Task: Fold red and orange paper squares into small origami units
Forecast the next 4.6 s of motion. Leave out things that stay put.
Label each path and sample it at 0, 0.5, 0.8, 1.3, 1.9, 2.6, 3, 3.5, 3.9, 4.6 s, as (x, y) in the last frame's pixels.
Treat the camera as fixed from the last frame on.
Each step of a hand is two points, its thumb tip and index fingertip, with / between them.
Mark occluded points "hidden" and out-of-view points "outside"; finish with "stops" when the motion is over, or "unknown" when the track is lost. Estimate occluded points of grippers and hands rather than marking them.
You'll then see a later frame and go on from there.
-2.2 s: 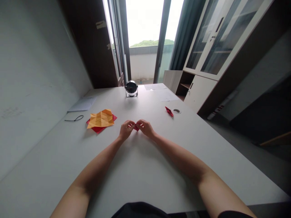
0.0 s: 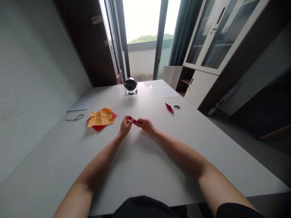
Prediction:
folded red origami piece: (133, 121) (134, 120) (133, 119) (132, 118) (134, 118) (134, 118) (134, 119) (138, 114) (163, 108) (163, 108)
orange paper square: (101, 117) (101, 117) (101, 117) (101, 117) (101, 117) (101, 117) (101, 117) (101, 117) (100, 116) (112, 113)
left hand: (132, 120)/(132, 119) (135, 121)/(135, 124) (132, 119)/(134, 123) (128, 117)/(130, 120) (127, 117)/(127, 119) (127, 117)/(128, 120) (127, 118)/(129, 119) (124, 118)/(125, 117) (112, 121)/(112, 117) (122, 118)/(123, 116)
right hand: (137, 123)/(138, 126) (135, 126)/(136, 127) (136, 125)/(136, 126) (138, 122)/(137, 123) (140, 119)/(138, 118) (142, 118)/(141, 118) (142, 119)/(141, 118) (146, 116)/(144, 117) (165, 111)/(165, 109) (154, 115)/(152, 115)

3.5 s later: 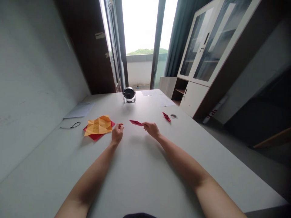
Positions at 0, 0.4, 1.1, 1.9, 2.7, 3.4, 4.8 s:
folded red origami piece: (137, 123) (160, 117) stops
orange paper square: (99, 125) (98, 125) (111, 121) (133, 129) (133, 136) (133, 135) (134, 132)
left hand: (122, 127)/(123, 125) (110, 129)/(110, 125) (120, 127)/(121, 124) (134, 138)/(134, 133) (133, 137)/(131, 129) (130, 133)/(130, 131) (130, 134)/(129, 128)
right hand: (144, 125)/(143, 126) (162, 120)/(163, 118) (152, 124)/(150, 124) (142, 127)/(140, 127) (136, 135)/(135, 129) (138, 135)/(136, 131) (138, 133)/(137, 128)

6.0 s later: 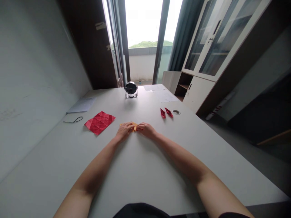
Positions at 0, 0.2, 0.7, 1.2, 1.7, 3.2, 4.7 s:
left hand: (132, 129)/(135, 126) (132, 129)/(136, 127) (133, 131)/(134, 131) (135, 133)/(135, 130) (132, 127)/(132, 121) (128, 122)/(128, 123) (132, 121)/(135, 123)
right hand: (138, 130)/(136, 131) (139, 129)/(137, 131) (140, 127)/(139, 125) (140, 129)/(137, 124) (140, 125)/(138, 120) (142, 122)/(143, 124) (143, 119)/(144, 123)

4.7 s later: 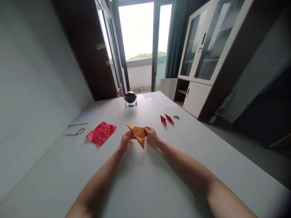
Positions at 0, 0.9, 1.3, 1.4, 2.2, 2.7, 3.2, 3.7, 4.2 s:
left hand: (132, 131)/(136, 132) (134, 132)/(137, 131) (138, 134)/(139, 134) (137, 134)/(139, 134) (136, 136)/(135, 130) (134, 136)/(134, 128) (134, 138)/(135, 130) (129, 133)/(133, 130) (134, 138)/(135, 131)
right hand: (144, 128)/(145, 132) (142, 129)/(144, 132) (140, 131)/(142, 134) (140, 132)/(143, 132) (139, 136)/(137, 131) (143, 134)/(141, 130) (144, 133)/(140, 130) (144, 130)/(141, 131) (140, 138)/(135, 133)

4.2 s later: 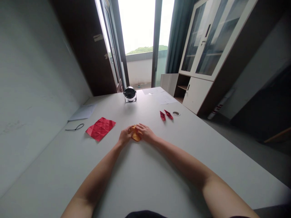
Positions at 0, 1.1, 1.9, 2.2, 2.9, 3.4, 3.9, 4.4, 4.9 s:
left hand: (133, 133)/(135, 127) (132, 132)/(133, 129) (132, 134)/(134, 129) (131, 134)/(136, 128) (135, 136)/(137, 131) (135, 136)/(136, 131) (133, 133)/(135, 129) (133, 133)/(135, 134) (132, 132)/(135, 133)
right hand: (139, 133)/(135, 128) (140, 135)/(138, 134) (140, 131)/(141, 133) (140, 131)/(140, 129) (141, 130)/(142, 127) (142, 127)/(144, 129) (141, 131)/(140, 131) (140, 130)/(141, 131) (141, 126)/(143, 129)

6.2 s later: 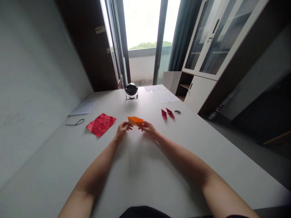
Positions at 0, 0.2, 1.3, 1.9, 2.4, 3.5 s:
orange paper square: (135, 121) (137, 123) (138, 125) (136, 131) (134, 131) (136, 129)
left hand: (130, 124)/(130, 124) (129, 124)/(131, 125) (136, 129)/(136, 127) (136, 128)/(135, 124) (133, 125)/(134, 126) (133, 125)/(133, 128)
right hand: (139, 127)/(138, 124) (141, 125)/(141, 124) (141, 125)/(143, 125) (138, 128)/(138, 126) (139, 126)/(141, 128) (145, 120)/(146, 125)

